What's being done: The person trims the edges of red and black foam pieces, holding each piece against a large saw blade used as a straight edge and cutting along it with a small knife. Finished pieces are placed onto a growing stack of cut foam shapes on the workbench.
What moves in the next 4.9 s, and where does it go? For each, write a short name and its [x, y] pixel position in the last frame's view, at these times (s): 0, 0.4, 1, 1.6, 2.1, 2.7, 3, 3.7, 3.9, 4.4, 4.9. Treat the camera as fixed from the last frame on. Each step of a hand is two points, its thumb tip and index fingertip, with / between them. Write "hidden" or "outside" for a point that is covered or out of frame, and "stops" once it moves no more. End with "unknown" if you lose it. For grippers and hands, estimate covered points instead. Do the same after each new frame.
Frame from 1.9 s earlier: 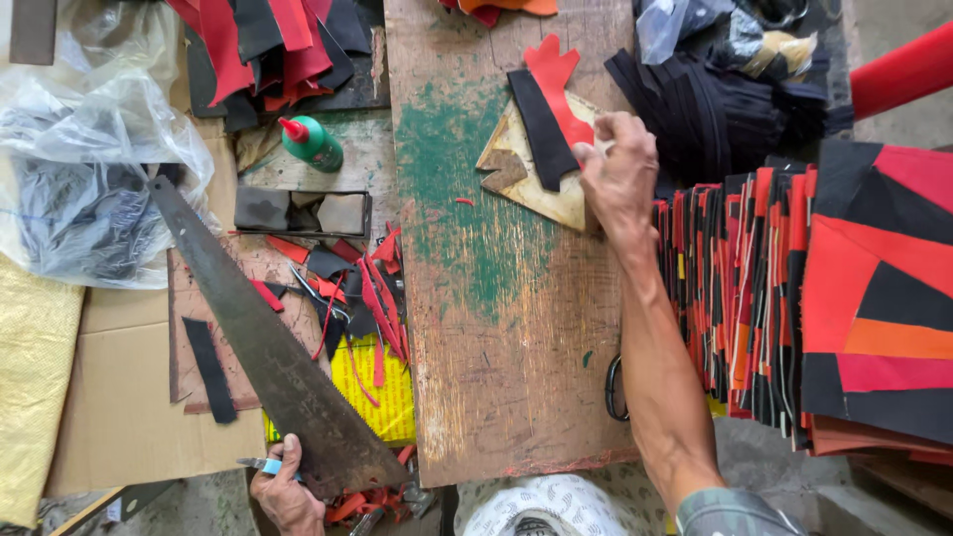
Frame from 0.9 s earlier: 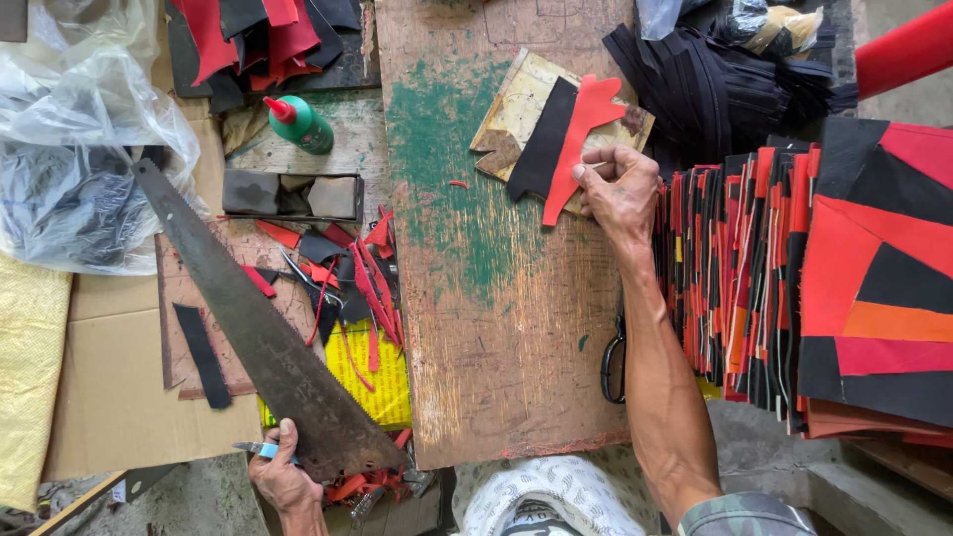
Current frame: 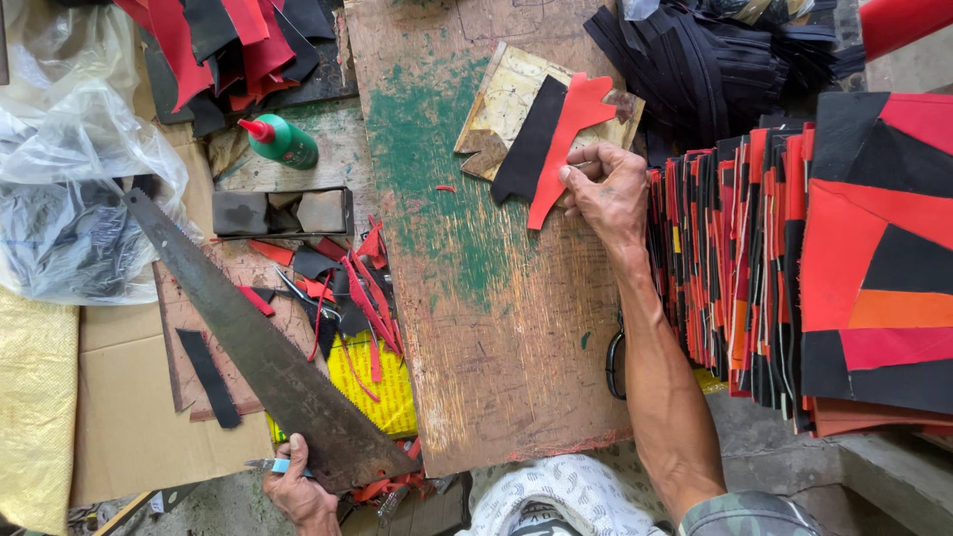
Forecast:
large rusty saw blade: [268, 368] [267, 368] [269, 366] [280, 352] [288, 349] [288, 384] [347, 409] [459, 406] [471, 397] [445, 391] [461, 390]
small blue-handled knife: [277, 466] [277, 466] [279, 465] [288, 455] [295, 453] [288, 491] [341, 528] [446, 503] [444, 493] [512, 529] [452, 492]
joined red and black foam piece: [551, 144] [552, 145] [551, 145] [511, 159] [489, 204] [456, 242] [442, 246] [445, 246] [449, 245] [443, 250] [439, 249]
left hand: [295, 438]/[302, 448] [295, 439]/[303, 449] [296, 438]/[304, 448] [306, 426]/[309, 434] [311, 427]/[318, 435] [302, 464]/[312, 459] [357, 500]/[371, 496] [458, 482]/[483, 486] [459, 472]/[481, 472] [486, 501]/[489, 479] [461, 466]/[489, 480]
right hand: [564, 168]/[567, 163] [562, 168]/[567, 161] [551, 147]/[584, 69] [562, 125]/[562, 103] [528, 248]/[526, 261] [494, 277]/[503, 292] [478, 280]/[487, 296] [484, 300]/[464, 260] [486, 300]/[464, 262] [488, 308]/[464, 264] [481, 309]/[463, 264]

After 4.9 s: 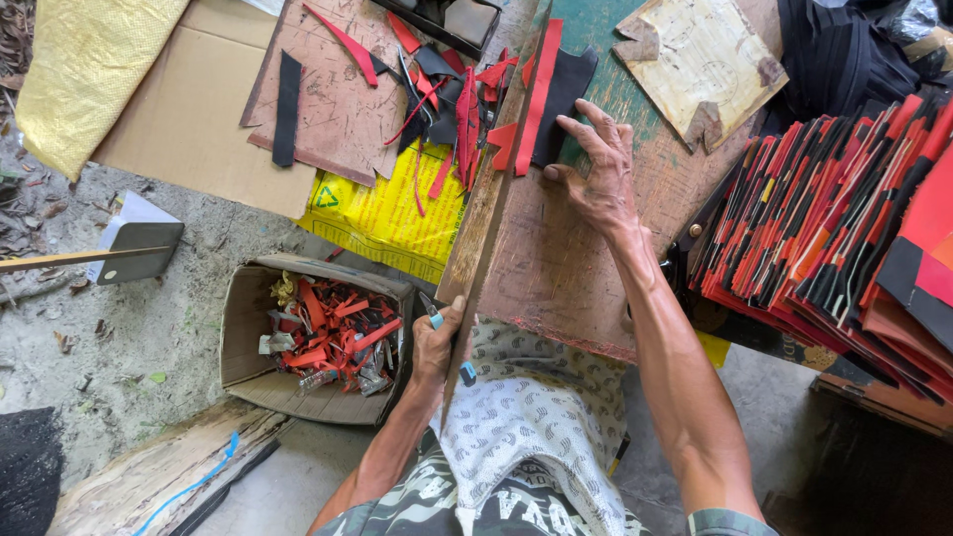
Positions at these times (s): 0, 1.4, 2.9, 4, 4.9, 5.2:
large rusty saw blade: [491, 238] [504, 236] [510, 241] [517, 236] [516, 224] [516, 221]
left hand: [458, 300]/[472, 329] [455, 300]/[453, 332] [453, 302]/[442, 339] [456, 300]/[460, 331] stops
right hand: [549, 175]/[562, 120] [550, 177]/[560, 118] [548, 134]/[575, 77] [545, 136]/[575, 78] [546, 140]/[555, 73] [539, 137]/[551, 63]

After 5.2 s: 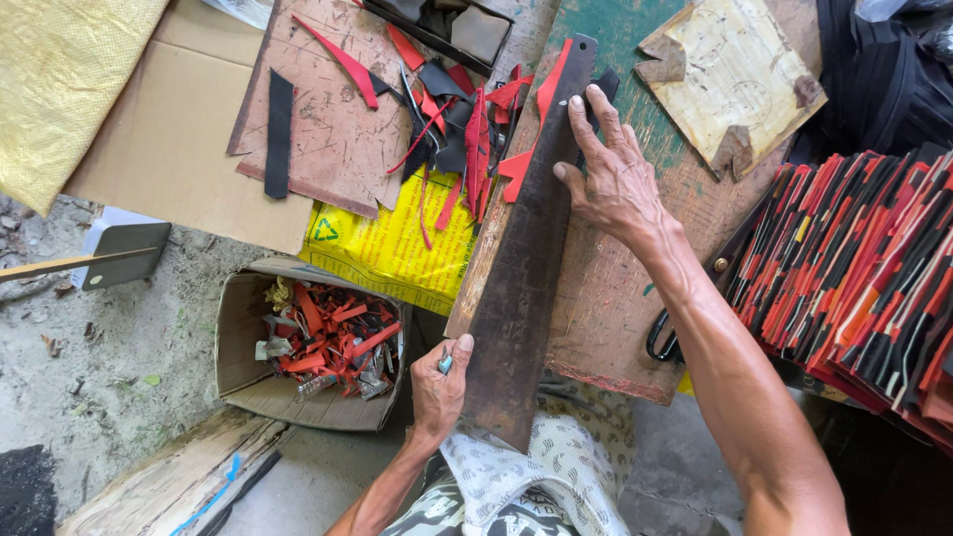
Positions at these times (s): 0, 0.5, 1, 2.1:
small blue-handled knife: [445, 362] [391, 297] [552, 95] [553, 95]
left hand: [467, 341]/[463, 371] [404, 292]/[387, 259] [554, 101]/[558, 89] [555, 88]/[547, 112]
right hand: [557, 169]/[572, 92] [541, 191]/[580, 94] [544, 191]/[581, 87] [543, 200]/[576, 91]

